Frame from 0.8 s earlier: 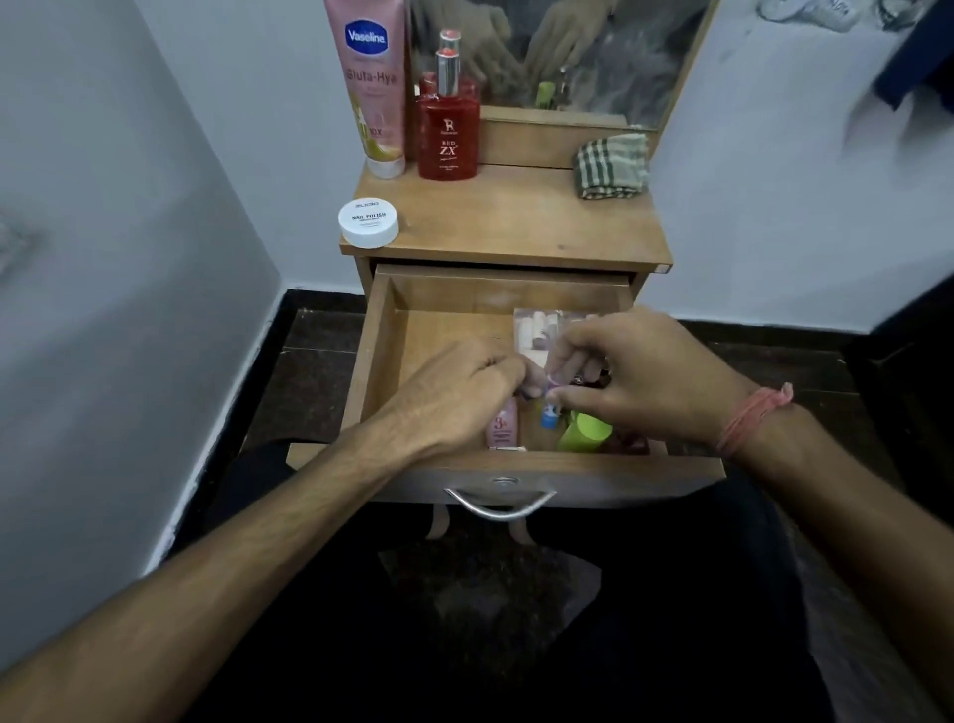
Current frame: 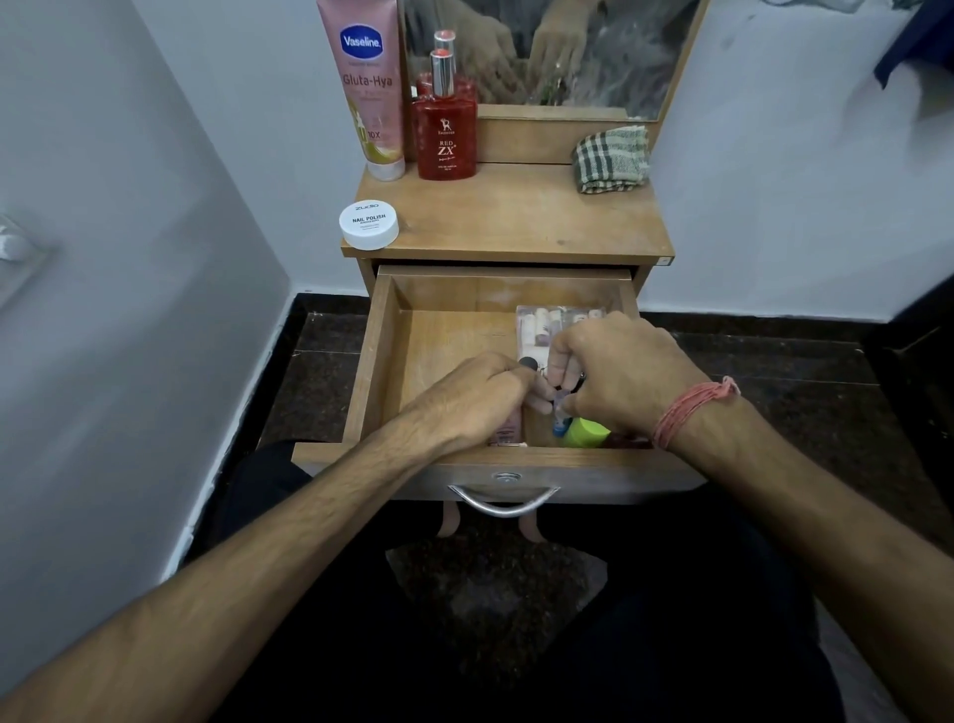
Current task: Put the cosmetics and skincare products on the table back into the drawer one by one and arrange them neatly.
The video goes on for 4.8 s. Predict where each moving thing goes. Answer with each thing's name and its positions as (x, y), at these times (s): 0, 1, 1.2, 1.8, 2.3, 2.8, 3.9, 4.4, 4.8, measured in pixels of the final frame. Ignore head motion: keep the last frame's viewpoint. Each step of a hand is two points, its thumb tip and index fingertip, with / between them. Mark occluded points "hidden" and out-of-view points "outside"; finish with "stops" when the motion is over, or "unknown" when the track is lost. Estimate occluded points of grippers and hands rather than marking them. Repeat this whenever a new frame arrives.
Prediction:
round white nail polish remover jar: (368, 224) (363, 218) (368, 227) (457, 410) (467, 426) stops
red perfume bottle: (446, 131) (446, 131) (446, 131) (446, 131) (446, 131) (446, 131) (469, 297) (456, 322) (457, 329)
left hand: (522, 374)/(556, 397) (395, 228)/(352, 191) (394, 235)/(356, 209) (475, 431)/(453, 394) (470, 437)/(460, 411) (412, 188)/(411, 138) (461, 303)/(458, 320) unknown
right hand: (560, 399)/(564, 383) (390, 232)/(385, 198) (396, 234)/(391, 208) (475, 408)/(473, 394) (486, 430)/(481, 409) (459, 180)/(474, 124) (466, 352)/(478, 277) (481, 362)/(472, 315) (476, 369)/(468, 327)

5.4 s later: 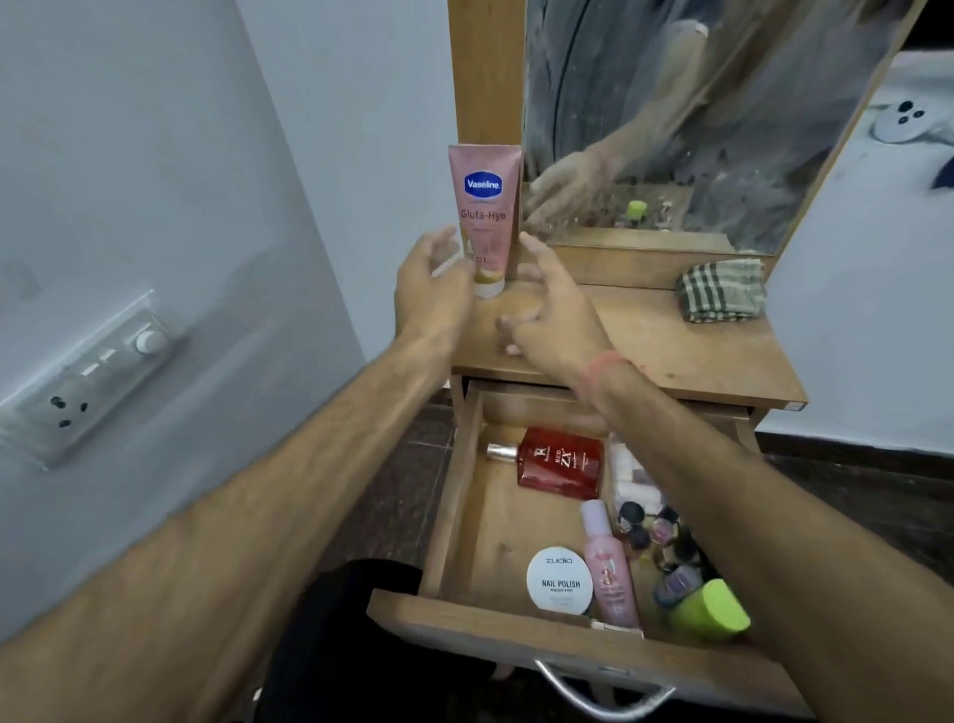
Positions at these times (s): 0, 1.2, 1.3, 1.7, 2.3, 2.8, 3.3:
pink Vaseline lotion tube: (484, 218) (516, 492) (514, 498) (504, 503) (512, 497) hidden hidden
wooden drawer with metal handle: (604, 544) (604, 544) (604, 544) (604, 544) (611, 536) (607, 445) (599, 409)
left hand: (478, 259)/(460, 230) (506, 504)/(502, 456) (509, 512)/(506, 460) (505, 521)/(494, 501) (585, 632)/(570, 523) (587, 475)/(571, 382) (577, 415)/(551, 350)
right hand: (495, 328)/(512, 230) (512, 522)/(539, 476) (516, 527)/(524, 505) (520, 546)/(510, 520) (642, 647)/(671, 563) (634, 481)/(667, 414) (635, 426)/(667, 369)

